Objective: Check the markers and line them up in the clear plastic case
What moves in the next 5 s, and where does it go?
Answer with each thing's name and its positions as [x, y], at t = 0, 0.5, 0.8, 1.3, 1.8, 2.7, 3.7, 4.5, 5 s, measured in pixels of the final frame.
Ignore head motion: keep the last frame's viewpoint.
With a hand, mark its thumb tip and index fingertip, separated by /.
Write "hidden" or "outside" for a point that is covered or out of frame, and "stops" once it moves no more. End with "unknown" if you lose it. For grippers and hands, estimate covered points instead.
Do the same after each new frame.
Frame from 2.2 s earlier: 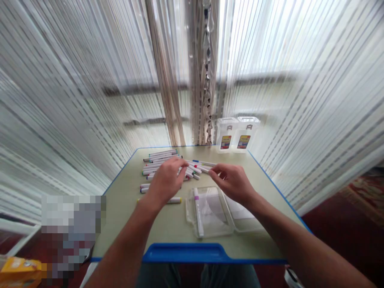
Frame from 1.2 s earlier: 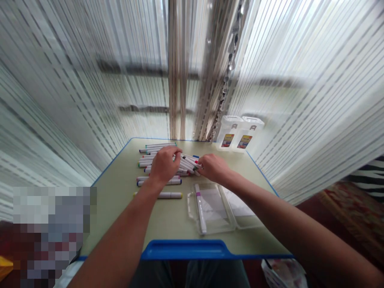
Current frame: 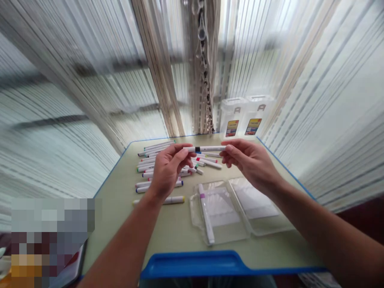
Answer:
white marker with black band: [206, 149] [212, 151] [212, 152] [212, 155] [212, 153] [213, 154] [212, 157] [214, 153] [213, 151]
left hand: [190, 150]/[192, 147] [196, 159]/[200, 148] [199, 164]/[201, 149] [193, 155]/[202, 156] [202, 167]/[202, 153] [194, 160]/[200, 155] [196, 157]/[202, 161] [201, 163]/[199, 156] [200, 157]/[200, 153]
right hand: [225, 147]/[222, 146] [227, 145]/[224, 146] [227, 146]/[225, 147] [228, 146]/[227, 148] [229, 145]/[229, 146] [230, 144]/[229, 146] [231, 145]/[231, 147] [232, 144]/[232, 145] [233, 142]/[232, 144]

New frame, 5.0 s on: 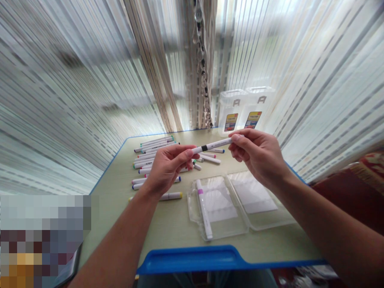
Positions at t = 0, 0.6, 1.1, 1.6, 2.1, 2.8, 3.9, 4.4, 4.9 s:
white marker with black band: [211, 146] [209, 147] [209, 147] [207, 149] [209, 149] [209, 155] [210, 156] [204, 152] [203, 151]
left hand: [197, 152]/[197, 148] [195, 149]/[195, 151] [199, 156]/[196, 150] [198, 153]/[196, 152] [200, 156]/[198, 151] [204, 159]/[201, 155] [201, 157]/[204, 154] [194, 153]/[196, 150] [191, 151]/[194, 148]
right hand: [231, 135]/[230, 138] [229, 138]/[229, 141] [228, 139]/[228, 141] [226, 143]/[226, 145] [226, 143]/[225, 146] [211, 159]/[215, 154] [212, 161]/[212, 157] [221, 153]/[216, 151] [226, 152]/[217, 148]

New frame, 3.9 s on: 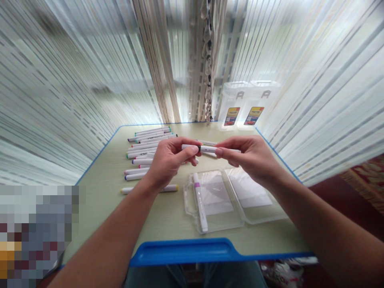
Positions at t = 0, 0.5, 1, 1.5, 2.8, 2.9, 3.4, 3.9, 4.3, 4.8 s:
white marker with black band: [211, 150] [204, 145] [204, 144] [204, 142] [211, 137] [211, 136] [212, 137] [209, 141] [212, 147] [216, 155]
left hand: [201, 150]/[204, 146] [194, 145]/[196, 141] [191, 142]/[194, 139] [190, 141]/[193, 139] [189, 142]/[198, 133] [190, 142]/[199, 133] [194, 143]/[200, 135] [197, 144]/[198, 141] [204, 152]/[201, 147] [211, 158]/[213, 154]
right hand: [212, 154]/[212, 151] [222, 146]/[217, 144] [229, 146]/[219, 140] [231, 142]/[220, 138] [233, 130]/[228, 132] [232, 130]/[228, 132] [232, 130]/[229, 133] [227, 138]/[228, 141] [217, 151]/[219, 148] [209, 160]/[214, 158]

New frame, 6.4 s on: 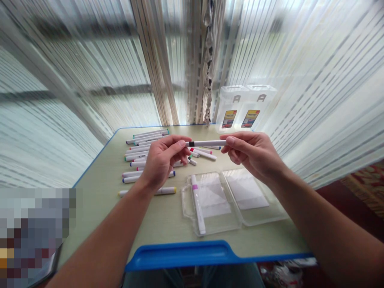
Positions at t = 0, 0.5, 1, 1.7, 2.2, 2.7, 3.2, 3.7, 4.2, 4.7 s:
white marker with black band: [204, 143] [210, 139] [213, 141] [209, 143] [211, 149] [214, 157] [214, 157] [207, 151] [203, 145] [205, 141]
left hand: [188, 144]/[192, 141] [190, 145]/[196, 137] [196, 153]/[200, 140] [195, 146]/[196, 144] [199, 151]/[196, 149] [210, 163]/[205, 158] [207, 157]/[206, 156] [195, 148]/[197, 148] [191, 143]/[191, 143] [189, 141]/[192, 140]
right hand: [225, 139]/[221, 139] [232, 132]/[228, 134] [232, 132]/[229, 133] [230, 134]/[228, 139] [217, 148]/[216, 147] [208, 160]/[212, 158] [209, 159]/[212, 159] [211, 154]/[212, 152] [221, 144]/[217, 143] [227, 137]/[222, 137]

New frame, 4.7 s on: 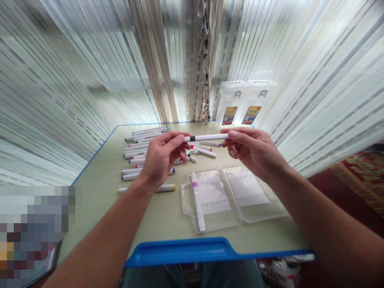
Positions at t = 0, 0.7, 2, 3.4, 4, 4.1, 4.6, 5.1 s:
white marker with black band: [205, 138] [211, 136] [211, 147] [208, 148] [202, 144] [202, 144] [210, 135] [214, 137]
left hand: [188, 138]/[191, 137] [194, 142]/[199, 133] [205, 151]/[201, 148] [197, 148]/[200, 146] [189, 141]/[191, 141] [189, 141]/[191, 141] [189, 138]/[194, 136] [196, 145]/[200, 136]
right hand: [227, 133]/[222, 133] [232, 130]/[228, 130] [212, 150]/[216, 149] [211, 151]/[210, 150] [221, 144]/[213, 141] [223, 143]/[214, 141] [234, 124]/[225, 130] [233, 124]/[227, 130]

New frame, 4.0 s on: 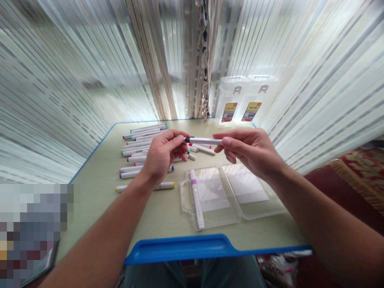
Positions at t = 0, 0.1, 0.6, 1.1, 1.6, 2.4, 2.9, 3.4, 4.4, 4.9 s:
white marker with black band: [201, 141] [201, 141] [209, 132] [213, 133] [211, 135] [206, 140] [210, 146] [215, 150] [202, 140] [202, 137]
left hand: [187, 138]/[189, 138] [187, 138]/[189, 138] [188, 135]/[192, 133] [195, 142]/[199, 132] [193, 139]/[197, 134] [196, 145]/[195, 143] [205, 151]/[201, 149] [209, 155]/[211, 153] [190, 139]/[192, 138] [185, 136]/[188, 135]
right hand: [221, 141]/[212, 138] [222, 139]/[213, 137] [234, 120]/[224, 126] [233, 120]/[226, 126] [232, 124]/[228, 128] [224, 132]/[219, 135] [209, 151]/[212, 146] [207, 156]/[212, 152] [217, 142]/[214, 140] [226, 134]/[218, 132]

